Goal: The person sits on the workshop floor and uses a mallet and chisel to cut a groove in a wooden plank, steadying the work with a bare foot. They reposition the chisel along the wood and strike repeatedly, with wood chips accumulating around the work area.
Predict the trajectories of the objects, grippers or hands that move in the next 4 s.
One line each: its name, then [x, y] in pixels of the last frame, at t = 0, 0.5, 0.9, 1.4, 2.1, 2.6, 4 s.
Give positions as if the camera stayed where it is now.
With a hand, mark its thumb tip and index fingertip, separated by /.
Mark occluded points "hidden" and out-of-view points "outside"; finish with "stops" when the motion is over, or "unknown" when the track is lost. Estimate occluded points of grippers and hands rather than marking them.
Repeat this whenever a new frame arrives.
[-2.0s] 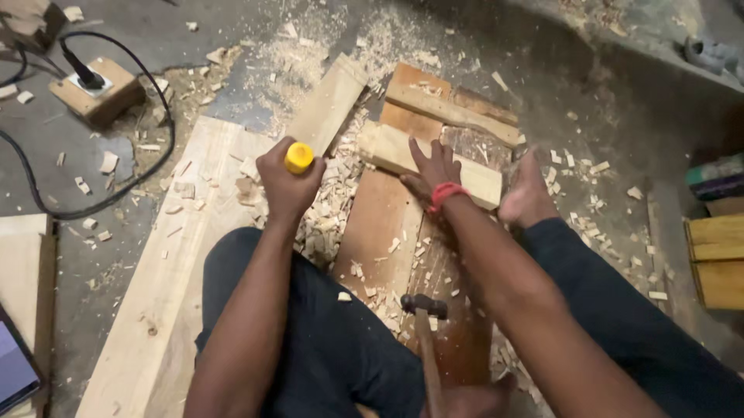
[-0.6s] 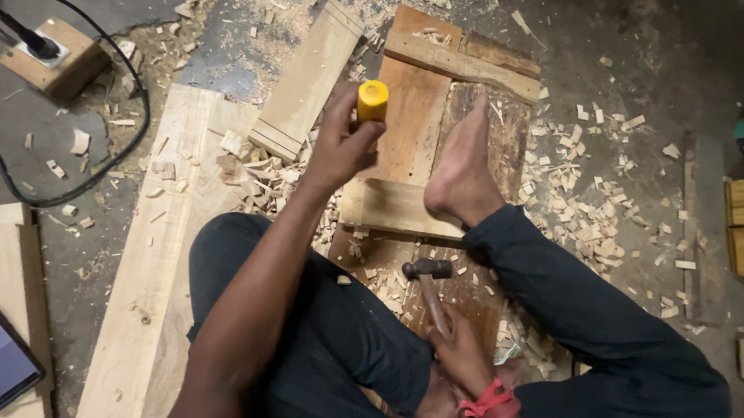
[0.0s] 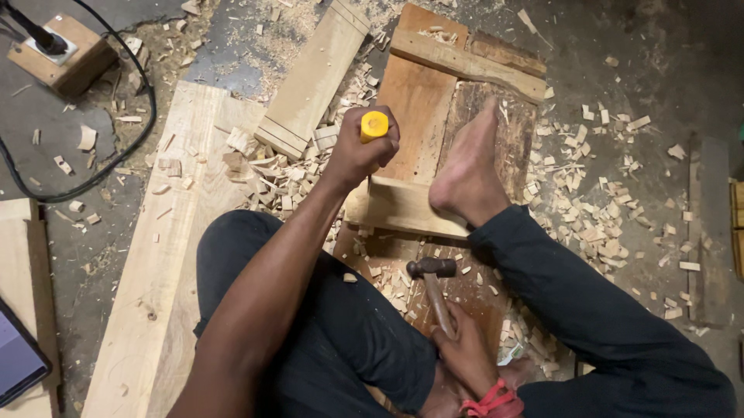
yellow-handled chisel: [373, 130] [385, 140] [388, 141] [393, 148] [390, 156] [374, 161] [390, 125]
wooden-handled ball-peen hammer: [437, 300] [482, 219] [560, 143] [714, 195] [581, 112] [417, 184] [713, 251]
left hand: [394, 142]/[389, 145] [402, 156]/[398, 154] [405, 160]/[399, 157] [410, 164]/[402, 164] [407, 174]/[398, 172] [402, 173]/[395, 162] [409, 140]/[400, 140]
right hand: [431, 253]/[438, 224] [475, 258]/[473, 250] [447, 167]/[456, 154] [428, 139]/[448, 127] [401, 131]/[430, 114] [452, 202]/[472, 194] [450, 112]/[463, 103]

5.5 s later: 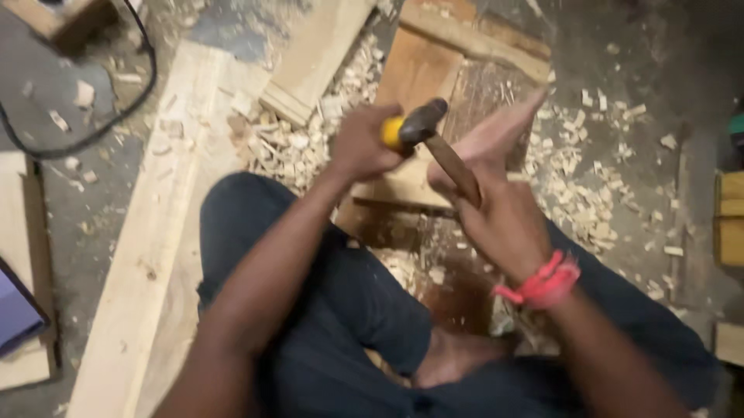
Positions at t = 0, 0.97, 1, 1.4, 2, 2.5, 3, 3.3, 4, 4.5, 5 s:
yellow-handled chisel: [393, 134] [341, 122] [341, 130] [340, 119] [349, 132] [355, 149] [351, 137] [370, 108] [355, 132] [376, 60] [408, 76]
wooden-handled ball-peen hammer: [444, 153] [432, 276] [431, 276] [432, 268] [429, 258] stops
short pale wooden plank: [424, 186] [424, 186] [424, 186] [424, 186] [424, 186] [424, 186] [450, 165] [469, 123] [464, 157] [447, 161] [447, 161]
left hand: [406, 143]/[397, 119] [368, 142]/[360, 119] [371, 155]/[364, 127] [376, 143]/[367, 118] [376, 150]/[372, 134] [377, 152]/[386, 140] [375, 172]/[382, 138] [404, 108]/[413, 91] [383, 136]/[399, 123] [399, 74]/[389, 65] [433, 86]/[424, 88]
right hand: [451, 201]/[467, 193] [433, 297]/[439, 282] [433, 297]/[439, 283] [429, 287]/[436, 279] [424, 276]/[431, 272] [427, 276]/[434, 271] [427, 274]/[431, 267] [423, 276]/[432, 263] [426, 278]/[434, 264] [430, 289]/[434, 273] [433, 287]/[439, 267]

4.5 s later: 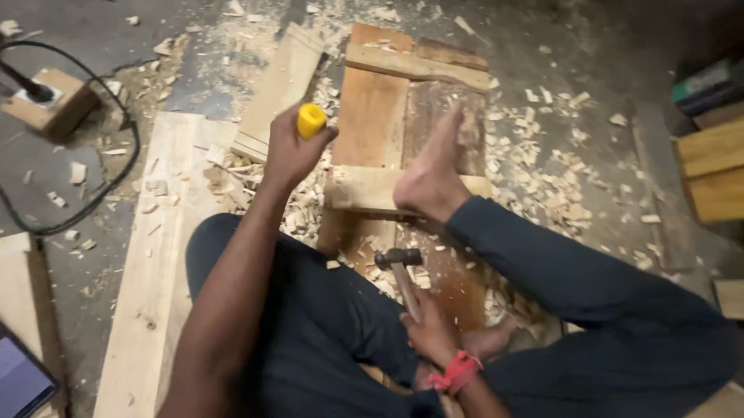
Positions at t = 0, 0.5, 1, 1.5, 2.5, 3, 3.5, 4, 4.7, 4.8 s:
yellow-handled chisel: [309, 123] [338, 132] [345, 136] [351, 134] [353, 143] [342, 141] [349, 162] [355, 164] [292, 190] [302, 190]
wooden-handled ball-peen hammer: [406, 287] [405, 285] [408, 283] [593, 234] [608, 162] [412, 111] [389, 172] [505, 109] [427, 317] [420, 321]
left hand: [331, 131]/[321, 125] [361, 137]/[354, 139] [366, 144]/[358, 145] [372, 144]/[365, 143] [373, 154]/[367, 155] [367, 144]/[363, 150] [377, 178]/[374, 171] [374, 177]/[367, 178] [335, 211]/[326, 181] [339, 211]/[332, 183]
right hand: [405, 318]/[409, 301] [408, 315]/[411, 295] [412, 314]/[413, 297] [393, 148]/[403, 121] [380, 138]/[392, 132] [438, 173]/[438, 164] [418, 202]/[437, 187] [450, 140]/[460, 112] [434, 351]/[433, 335] [431, 355]/[432, 337]

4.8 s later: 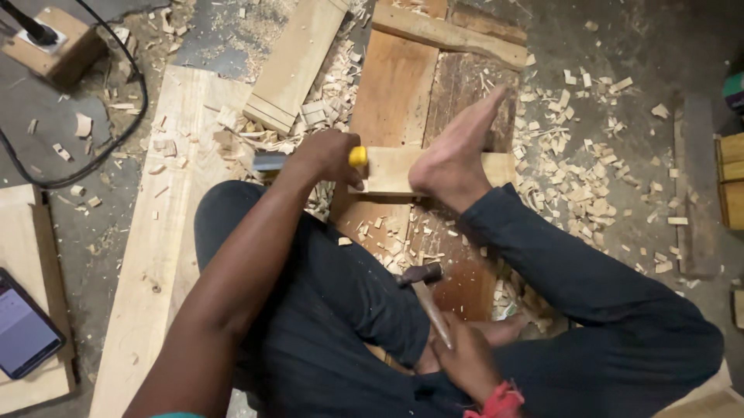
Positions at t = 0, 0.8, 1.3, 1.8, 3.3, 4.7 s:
yellow-handled chisel: [320, 159] [323, 104] [358, 160] [364, 173] [395, 73] [479, 261]
wooden-handled ball-peen hammer: [429, 302] [424, 295] [421, 295] [420, 289] stops
left hand: [356, 184]/[351, 154] [337, 120]/[328, 102] [379, 164]/[371, 132] [356, 239]/[355, 185] [354, 157]/[348, 148] [359, 168]/[347, 138]
right hand: [437, 337]/[439, 319] [428, 330]/[435, 316] [414, 274]/[400, 264] [373, 183]/[375, 163] [396, 71]/[402, 60] [472, 285]/[491, 256]

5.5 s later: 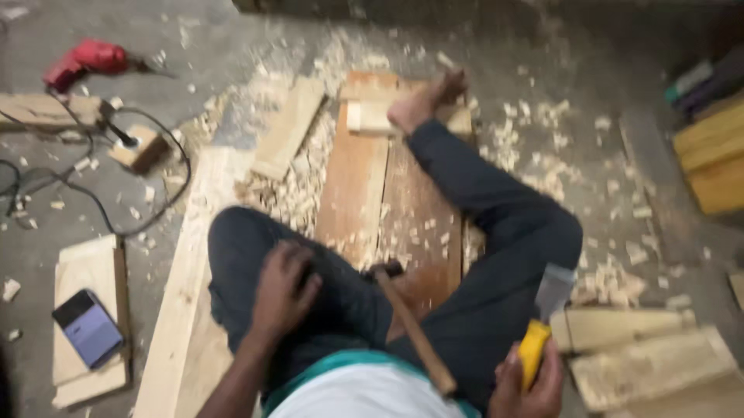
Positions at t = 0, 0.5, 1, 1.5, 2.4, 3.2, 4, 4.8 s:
yellow-handled chisel: [539, 329] [404, 271] [517, 308] [576, 385] [544, 341] [475, 282] [461, 296] [466, 288]
wooden-handled ball-peen hammer: [407, 319] [422, 321] [523, 358] [557, 386] [526, 349] [460, 307] [449, 306] [452, 282]
short pale wooden plank: [401, 118] [401, 118] [401, 118] [401, 118] [401, 118] [412, 117] [368, 157] [354, 202]
left hand: [310, 278]/[301, 254] [295, 340]/[294, 326] [497, 361]/[502, 343] [481, 345]/[491, 313] [408, 191]/[403, 156] [387, 136]/[380, 93] [389, 189]/[346, 174] [310, 168]/[322, 154]
right hand: [512, 355]/[544, 345] [397, 279]/[394, 278] [505, 335]/[508, 305] [545, 413]/[552, 392] [533, 185]/[550, 175] [544, 176]/[586, 167] [540, 170]/[614, 154] [456, 302]/[454, 290]

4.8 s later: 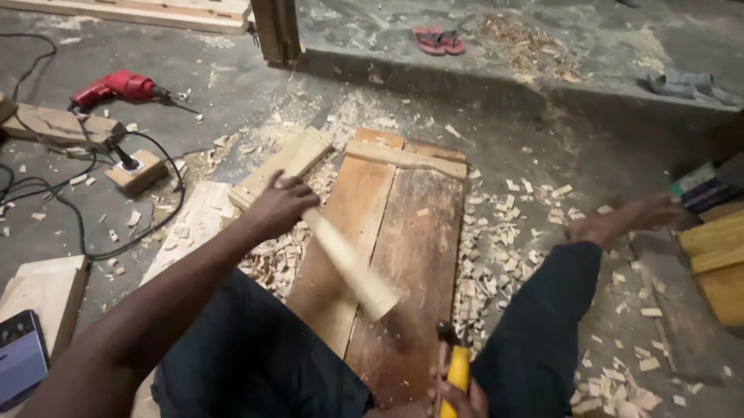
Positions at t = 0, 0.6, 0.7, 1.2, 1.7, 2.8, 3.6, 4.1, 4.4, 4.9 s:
yellow-handled chisel: [457, 372] [466, 385] [459, 384] [464, 380] [438, 377] [357, 366] [369, 338] [295, 206] [320, 216] [334, 211]
wooden-handled ball-peen hammer: [443, 362] [450, 376] [444, 375] [447, 378] [421, 373] [349, 367] [364, 354] [371, 361] [374, 365] [388, 338]
short pale wooden plank: [346, 258] [346, 258] [347, 254] [356, 214] [356, 197] [354, 205] [336, 191] stops
left hand: [306, 216]/[321, 204] [360, 291]/[325, 255] [370, 315]/[329, 269] [334, 243]/[334, 251] [350, 226]/[345, 226] [354, 273]/[344, 257] [328, 300]/[332, 255] [319, 214]/[317, 211] [341, 225]/[331, 225] [350, 224]/[344, 220]
right hand: [444, 387]/[443, 372] [454, 400]/[453, 387] [449, 401]/[446, 386] [444, 399]/[443, 385] [426, 390]/[422, 378] [336, 396]/[340, 375] [363, 348]/[362, 339] [373, 341]/[387, 334] [369, 354]/[380, 353] [384, 341]/[395, 324]

